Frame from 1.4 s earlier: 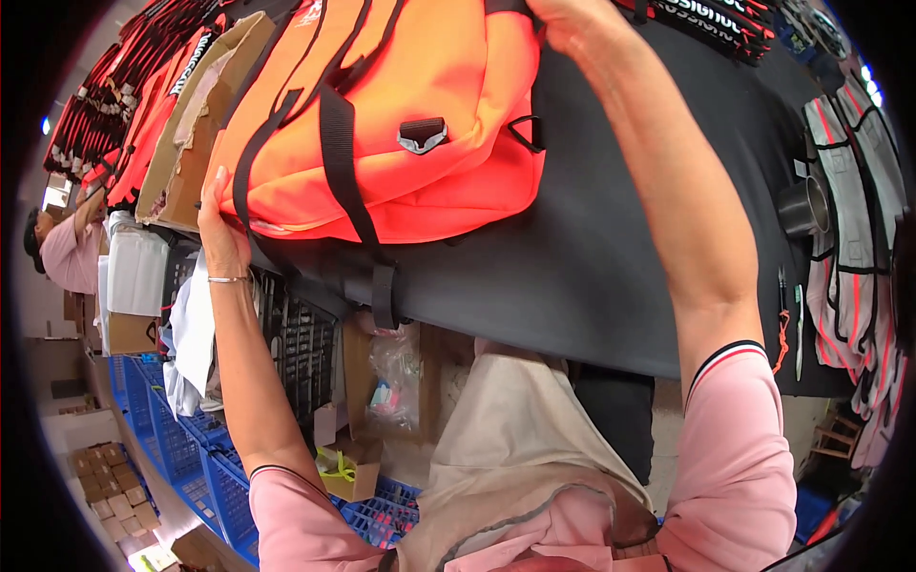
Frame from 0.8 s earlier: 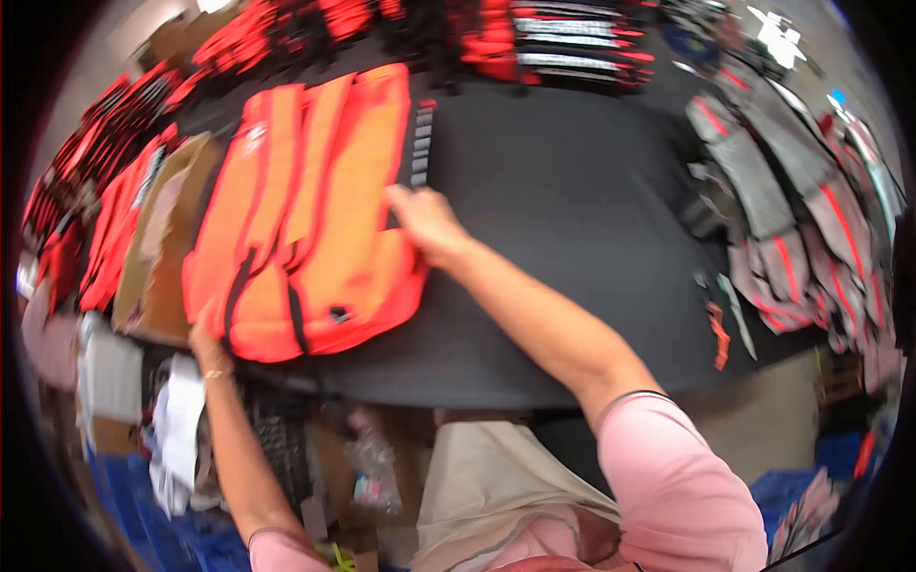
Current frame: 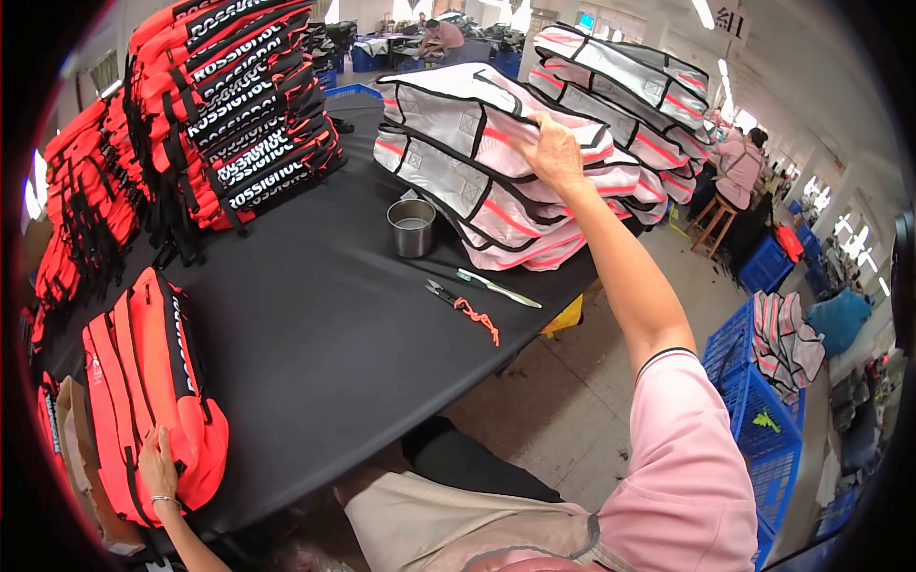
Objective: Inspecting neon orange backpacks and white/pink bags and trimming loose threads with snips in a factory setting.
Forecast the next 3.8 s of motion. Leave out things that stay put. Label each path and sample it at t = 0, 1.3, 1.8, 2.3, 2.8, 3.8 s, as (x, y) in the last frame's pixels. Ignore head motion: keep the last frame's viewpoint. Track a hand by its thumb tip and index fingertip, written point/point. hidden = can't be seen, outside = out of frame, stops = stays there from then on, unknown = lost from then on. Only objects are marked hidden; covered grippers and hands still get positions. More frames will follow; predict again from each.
white/pink inside-out bag: (494, 126) (278, 241) (226, 288) (261, 305) (253, 362) (312, 427)
left hand: (159, 432)/(154, 432) (160, 401)/(211, 356) (149, 441)/(158, 400) (251, 498)/(239, 488) (209, 540)/(200, 521) (279, 548)/(276, 533)
right hand: (507, 143)/(527, 114) outside (454, 14)/outside unknown

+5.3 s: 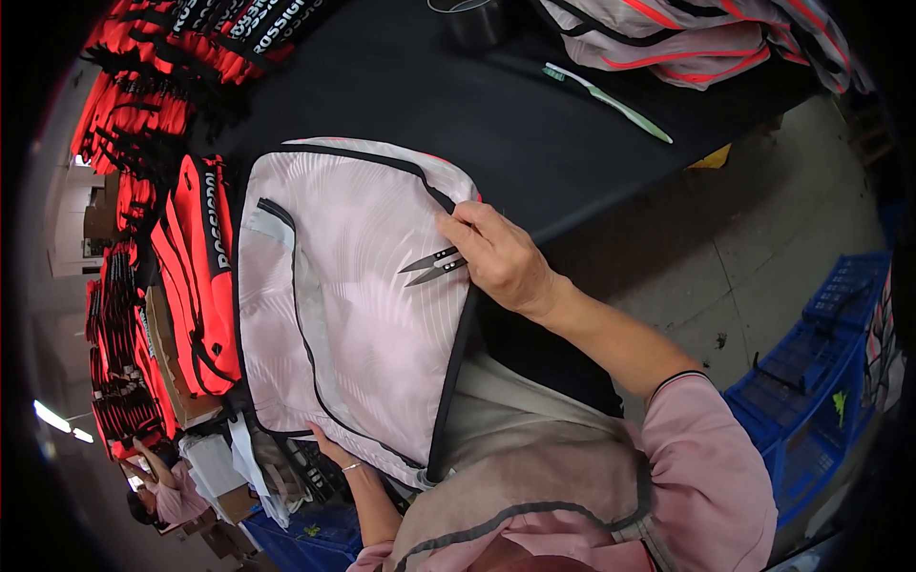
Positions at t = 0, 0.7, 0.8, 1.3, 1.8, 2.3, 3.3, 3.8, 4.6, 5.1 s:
white/pink inside-out bag: (355, 300) (346, 291) (346, 288) (342, 297) (304, 318) (253, 347) (241, 400) (293, 323) (297, 346) (321, 363)
black thread snips with orange cord: (437, 265) (410, 261) (416, 256) (366, 294) (300, 365) (262, 394) (269, 472) (275, 336) (301, 415) (251, 422)
left hand: (308, 422)/(322, 397) (325, 374)/(344, 341) (335, 376)/(352, 344) (382, 369)/(380, 335) (377, 360)/(369, 330) (317, 369)/(328, 338) (298, 426)/(294, 406) (431, 401)/(403, 356) (345, 381)/(330, 345) (318, 390)/(278, 360)
right hand: (469, 232)/(444, 219) (412, 231)/(414, 219) (414, 229)/(417, 219) (382, 286)/(387, 265) (338, 348)/(338, 328) (327, 389)/(291, 335) (284, 432)/(257, 433) (351, 312)/(338, 298) (321, 377)/(311, 358) (285, 356)/(263, 350)

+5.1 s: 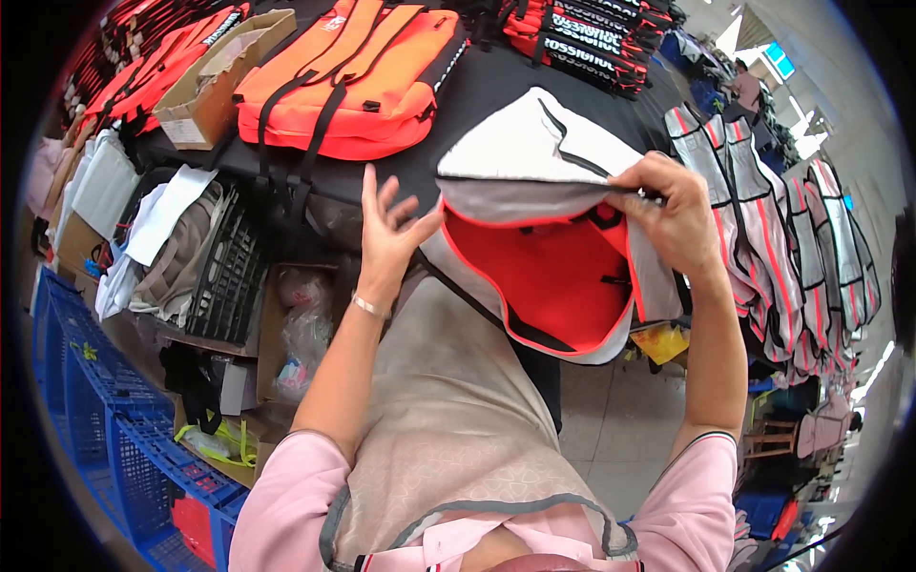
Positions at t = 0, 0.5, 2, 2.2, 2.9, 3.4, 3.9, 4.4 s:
white/pink inside-out bag: (551, 214) (541, 214) (522, 230) (521, 230) (523, 236) stops
black thread snips with orange cord: (637, 192) (662, 224) (513, 262) (501, 278) (499, 278) (508, 240) (503, 233) (529, 290)
left hand: (438, 226)/(385, 176) (408, 235)/(408, 218) (440, 289)/(437, 265) (453, 290)/(456, 264) (461, 290)/(464, 264) (444, 281)/(453, 263) (492, 299)/(487, 290) (484, 288)/(490, 279)
right hand: (617, 194)/(621, 181) (644, 233)/(638, 213) (501, 273)/(505, 254) (497, 293)/(507, 263) (497, 291)/(505, 263) (474, 260)/(499, 223) (472, 247)/(499, 223) (523, 301)/(542, 284)

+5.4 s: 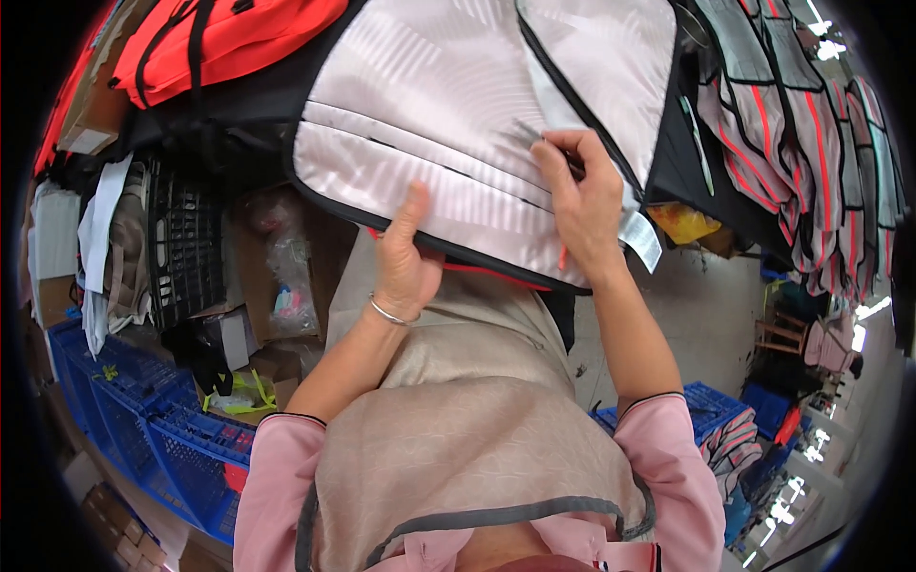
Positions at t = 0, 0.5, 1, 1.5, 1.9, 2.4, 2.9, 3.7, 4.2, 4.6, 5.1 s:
white/pink inside-out bag: (484, 122) (492, 129) (489, 130) (484, 132) (483, 132) (462, 109) (472, 115) (471, 116) (476, 110) (492, 106) (482, 104)
black thread snips with orange cord: (551, 147) (569, 149) (560, 215) (559, 217) (555, 214) (568, 184) (570, 209) (577, 204) (629, 191) (638, 192) (649, 163)
left hand: (431, 192)/(440, 176) (497, 233)/(493, 215) (498, 232)/(503, 212) (494, 234)/(497, 214) (484, 230)/(497, 219) (502, 216)/(505, 203) (505, 212)/(523, 206) (510, 213)/(523, 205) (508, 211)/(521, 204) (531, 253)/(534, 247) (534, 232)/(528, 169)
right hand: (531, 154)/(542, 148) (565, 149)/(561, 155) (546, 229)/(571, 213) (546, 224)/(570, 215) (550, 222)/(569, 212) (557, 187)/(562, 184) (548, 226)/(575, 212) (567, 212)/(581, 207) (589, 193)/(619, 178) (607, 179)/(633, 172) (623, 152)/(617, 162)

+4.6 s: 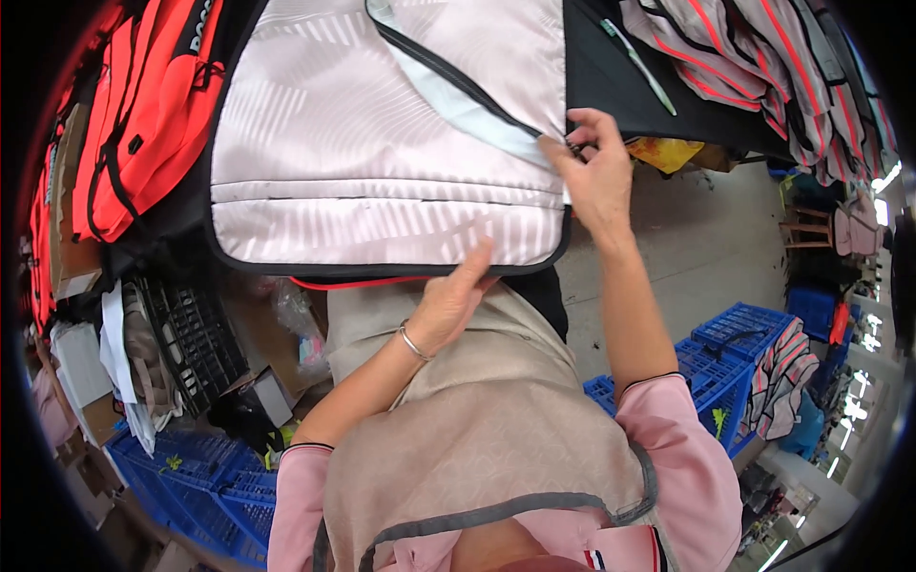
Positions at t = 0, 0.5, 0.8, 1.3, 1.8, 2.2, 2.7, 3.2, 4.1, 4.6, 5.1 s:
white/pink inside-out bag: (394, 117) (387, 118) (430, 109) (400, 105) (399, 106) (398, 101) (408, 97) (412, 102) (395, 108) (384, 118) (388, 106)
black thread snips with orange cord: (575, 147) (578, 110) (623, 132) (599, 90) (568, 15) stops
green and white toothbrush: (638, 66) (638, 66) (638, 66) (638, 66) (629, 51) outside outside outside outside (312, 18) (271, 47)
left hand: (481, 251)/(492, 240) (480, 227)/(451, 166) (406, 187)/(378, 124) (231, 210)/(222, 186) (236, 217)/(227, 196) (241, 226)/(237, 208) (250, 231)/(249, 220) (246, 235)/(242, 219) (322, 39)/(303, 41) (272, 83)/(255, 82) (290, 85)/(286, 78)
right hand: (543, 143)/(573, 123) (553, 106)/(552, 119) (591, 128)/(594, 145) (572, 89)/(575, 85) (645, 70)/(654, 71) (665, 37)/(667, 39) outside outside outside (358, 26)/(351, 23) (321, 47)/(315, 42)

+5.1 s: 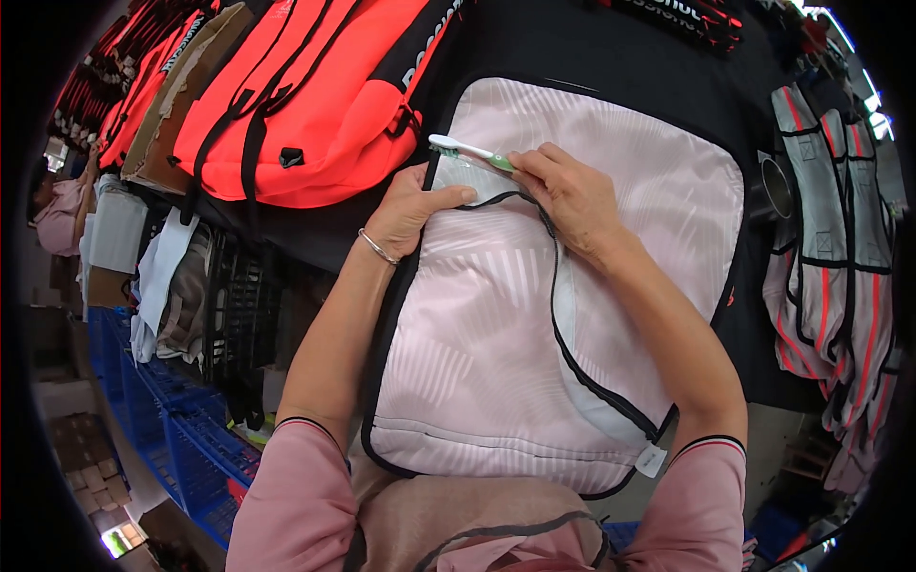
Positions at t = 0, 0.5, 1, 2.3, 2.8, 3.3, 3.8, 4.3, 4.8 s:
white/pink inside-out bag: (551, 279) (558, 292) (560, 307) (548, 335) (543, 342) (536, 351) (560, 318) (534, 288) (538, 293)
black thread snips with orange cord: (727, 257) (727, 257) (727, 257) (727, 257) (727, 257) (727, 257) (727, 257) (727, 257) (742, 300)
green and white toothbrush: (484, 154) (576, 243) (593, 298) (596, 390) (609, 416) (647, 441) (650, 439) (740, 245) (746, 302)
left hand: (475, 195)/(470, 173) (470, 192)/(453, 147) (498, 245)/(519, 241) (520, 387)/(551, 382) (517, 389)/(548, 385) (513, 388)/(541, 381) (516, 388)/(541, 383) (325, 344)/(323, 320) (383, 409)/(392, 358)
right hand: (525, 179)/(520, 164) (601, 278)/(600, 269) (607, 338)/(611, 327) (628, 439)/(625, 408) (633, 448)/(635, 442) (667, 476)/(668, 466) (670, 464)/(672, 447) (723, 262)/(734, 258) (715, 314)/(724, 304)

